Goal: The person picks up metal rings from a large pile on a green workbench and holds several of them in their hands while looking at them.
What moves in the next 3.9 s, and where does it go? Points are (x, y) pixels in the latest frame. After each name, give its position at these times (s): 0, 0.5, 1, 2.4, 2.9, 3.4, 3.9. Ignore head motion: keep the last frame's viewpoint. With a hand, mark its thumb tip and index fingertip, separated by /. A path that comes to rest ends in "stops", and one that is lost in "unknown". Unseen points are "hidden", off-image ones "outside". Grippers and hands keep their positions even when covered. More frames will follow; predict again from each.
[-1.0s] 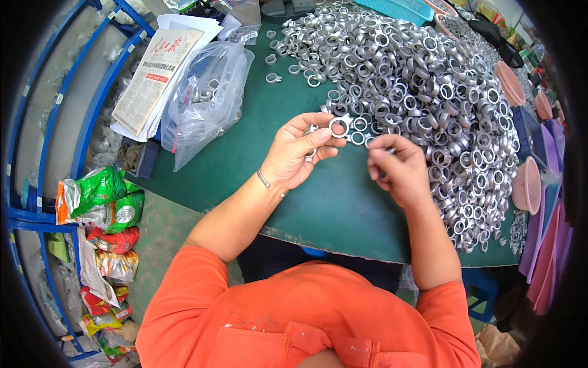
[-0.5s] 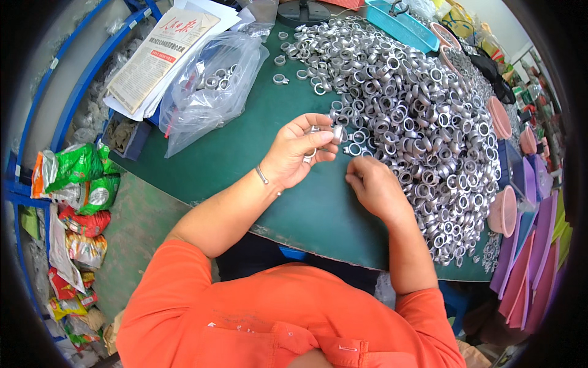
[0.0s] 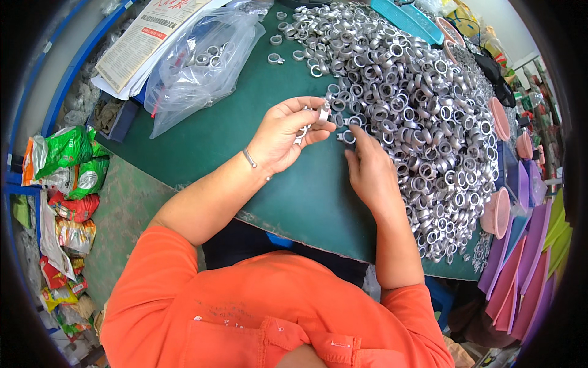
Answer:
bunch of silver metal rings: (301, 132) (299, 142) (310, 168) (304, 158) (305, 158) (302, 158) (302, 122)
silver metal ring with tab: (324, 112) (320, 128) hidden hidden hidden hidden hidden
silver metal ring with tab: hidden hidden hidden (348, 139) (351, 140) (348, 135) (247, 21)
left hand: (315, 110)/(322, 103) (318, 121)/(326, 114) (323, 130)/(340, 148) (338, 131)/(338, 138) (337, 138)/(340, 137) (337, 136)/(334, 143) (298, 92)/(313, 102)
right hand: (349, 156)/(353, 134) (348, 153)/(344, 142) (334, 162)/(336, 142) (339, 151)/(371, 118) (343, 151)/(377, 121) (345, 148)/(368, 125) (256, 21)/(259, 29)

